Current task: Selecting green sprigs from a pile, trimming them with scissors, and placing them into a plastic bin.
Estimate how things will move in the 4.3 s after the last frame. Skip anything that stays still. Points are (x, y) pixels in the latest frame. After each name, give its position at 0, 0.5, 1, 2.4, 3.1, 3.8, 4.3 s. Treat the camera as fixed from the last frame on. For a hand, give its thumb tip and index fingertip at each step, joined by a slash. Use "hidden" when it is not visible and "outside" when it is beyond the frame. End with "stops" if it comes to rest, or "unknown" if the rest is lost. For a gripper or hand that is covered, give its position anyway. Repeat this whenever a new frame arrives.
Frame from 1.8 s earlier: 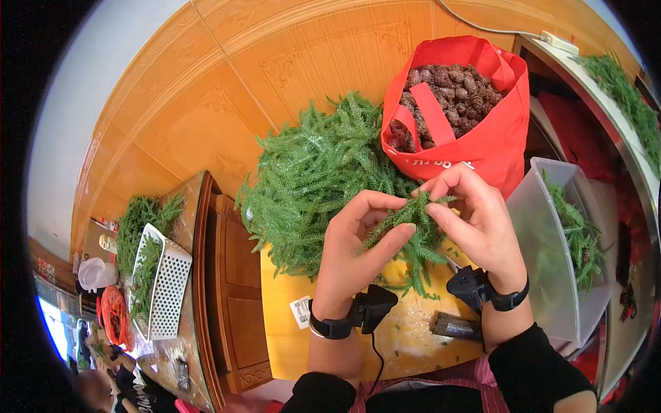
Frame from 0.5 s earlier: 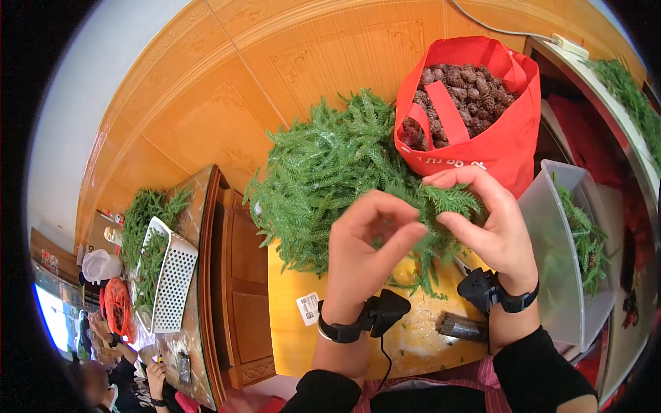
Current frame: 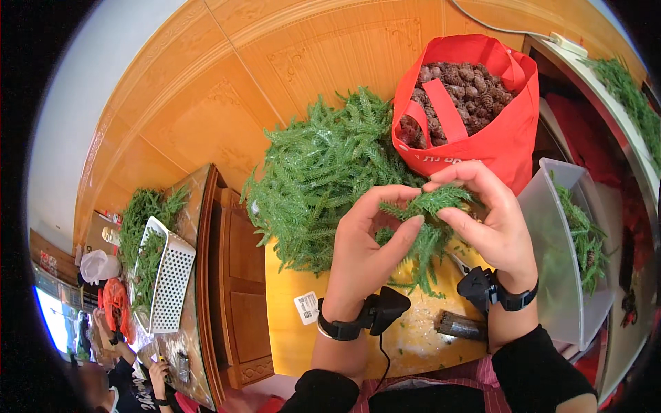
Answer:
green fir sprig: (434, 201) (423, 210) (428, 214) (436, 204) (447, 302) (428, 344) (427, 329)
left hand: (414, 222)/(414, 191) (407, 210)/(409, 189) (412, 215)/(412, 191) (429, 238)/(411, 169) (438, 312)/(421, 271) (418, 345)/(417, 324) (416, 332)/(415, 318)
right hand: (446, 212)/(439, 181) (446, 208)/(445, 195) (436, 231)/(449, 201) (441, 222)/(456, 187) (459, 322)/(485, 301) (448, 354)/(453, 345) (448, 335)/(450, 328)

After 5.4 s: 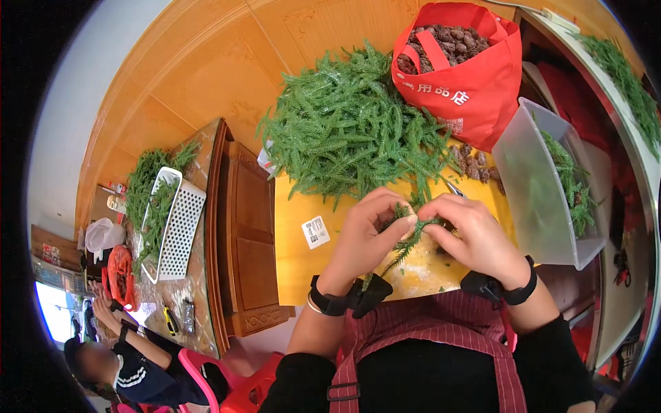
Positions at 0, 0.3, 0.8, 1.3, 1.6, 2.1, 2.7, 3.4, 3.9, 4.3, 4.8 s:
green fir sprig: (413, 227) (415, 219) (413, 215) (419, 221) (418, 227) (411, 223) (412, 231) (415, 237) (414, 245) (414, 244) (415, 239)
left hand: (411, 219)/(410, 213) (404, 210)/(404, 207) (401, 217)/(408, 198) (407, 222)/(414, 218) (413, 231)/(412, 229) (404, 224)/(405, 222) (409, 223)/(416, 216) (415, 244)/(416, 234) (419, 245)/(422, 242) (422, 249)/(426, 237) (421, 250)/(423, 236)
right hand: (432, 227)/(431, 215) (427, 219)/(427, 209) (426, 222)/(427, 204) (435, 214)/(434, 204) (439, 216)/(436, 207) (440, 214)/(435, 204) (435, 224)/(425, 212) (440, 242)/(439, 234) (449, 241)/(435, 237) (437, 253)/(433, 242) (432, 233)/(437, 239)

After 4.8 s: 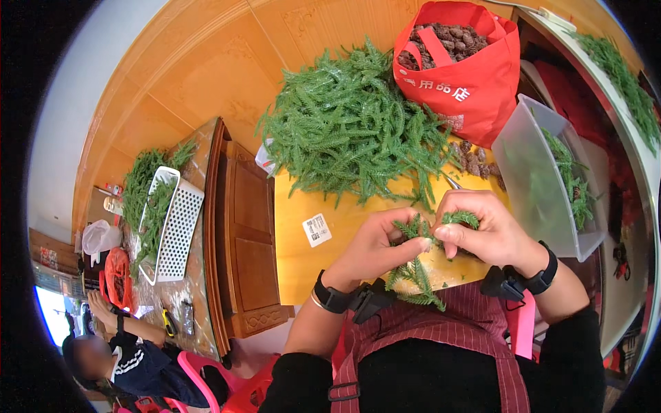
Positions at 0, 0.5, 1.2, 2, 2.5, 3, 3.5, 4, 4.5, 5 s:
green fir sprig: (421, 233) (415, 220) (417, 230) (428, 204) (432, 204) (435, 206) stops
left hand: (427, 244)/(428, 230) (419, 221)/(422, 210) (383, 185)/(377, 177) (420, 212)/(411, 199) (427, 213)/(412, 200) (419, 212)/(412, 200) (423, 209)/(417, 200) (427, 204)/(423, 197) (430, 208)/(426, 200) (427, 208)/(425, 205)
right hand: (439, 226)/(443, 233) (448, 187)/(441, 197) (458, 233)/(450, 222) (440, 203)/(434, 192) (441, 207)/(434, 189) (442, 210)/(436, 192) (442, 211)/(437, 194) (445, 208)/(439, 187) (445, 215)/(443, 191) (444, 222)/(443, 181)

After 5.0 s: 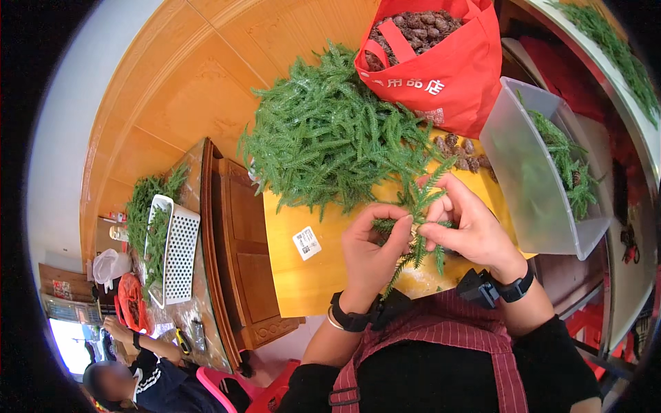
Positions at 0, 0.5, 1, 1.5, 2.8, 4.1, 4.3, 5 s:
green fir sprig: (418, 213) (416, 214) (415, 216) (418, 217) (416, 226) (413, 226) (413, 230) (414, 248)
left hand: (405, 218)/(403, 215) (402, 214)/(399, 211) (402, 216)/(400, 212) (403, 217)/(402, 213) (409, 219)/(406, 216) (401, 219)/(400, 219) (399, 219)/(400, 218) (415, 238)/(410, 234)
right hand: (424, 232)/(420, 188) (425, 235)/(425, 197) (422, 238)/(421, 206) (426, 226)/(426, 210) (421, 227)/(436, 219) (429, 225)/(421, 214) (432, 228)/(418, 217) (425, 258)/(429, 247)

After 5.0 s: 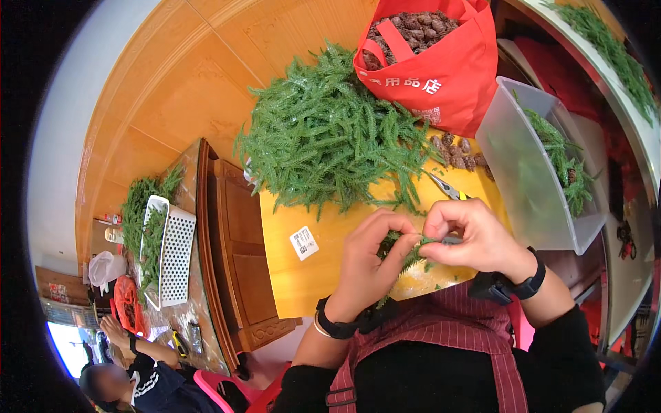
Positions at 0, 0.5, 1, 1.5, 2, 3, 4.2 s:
green fir sprig: (413, 246) (412, 226) (416, 235) (421, 250) (419, 242) (426, 222) (431, 217)
left hand: (414, 236)/(409, 231) (399, 216)/(398, 216) (410, 240)/(399, 233) (412, 256)/(409, 255) (411, 256)/(410, 255) (409, 229)/(405, 225) (414, 220)/(415, 214)
right hand: (424, 255)/(428, 244) (418, 220)/(432, 216) (430, 235)/(421, 229) (426, 264)/(422, 263) (423, 263)/(426, 254) (427, 233)/(429, 218) (440, 223)/(434, 204)

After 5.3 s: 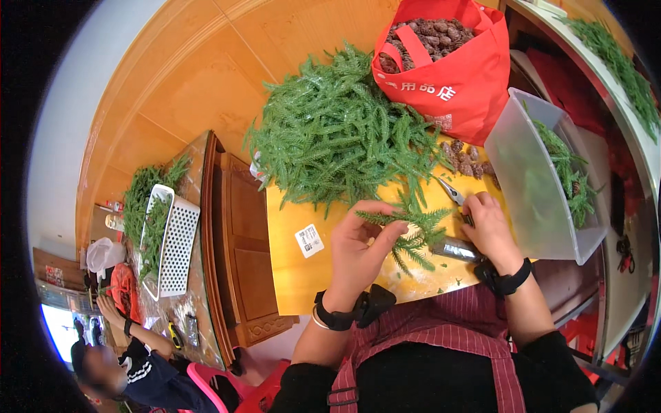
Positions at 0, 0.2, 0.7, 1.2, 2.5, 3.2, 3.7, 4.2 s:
green fir sprig: (415, 225) (412, 216) (411, 214) (408, 219) (410, 250) (407, 242) (413, 242) (406, 246)
yellow and black pliers: (462, 203) (466, 205) (471, 228) (437, 226) (431, 237) (453, 208) stops
left hand: (402, 227)/(393, 210) (399, 227)/(391, 210) (395, 219)/(387, 206) (395, 222)/(390, 210) (411, 232)/(402, 223) (392, 230)/(388, 220) (398, 230)/(401, 223) (399, 240)/(399, 221)
right hand: (467, 223)/(471, 211) (475, 218)/(479, 205) (485, 267)/(463, 235) (447, 261)/(452, 251) (445, 260)/(450, 250) (463, 230)/(473, 223) (436, 240)/(443, 214) (434, 223)/(436, 208)

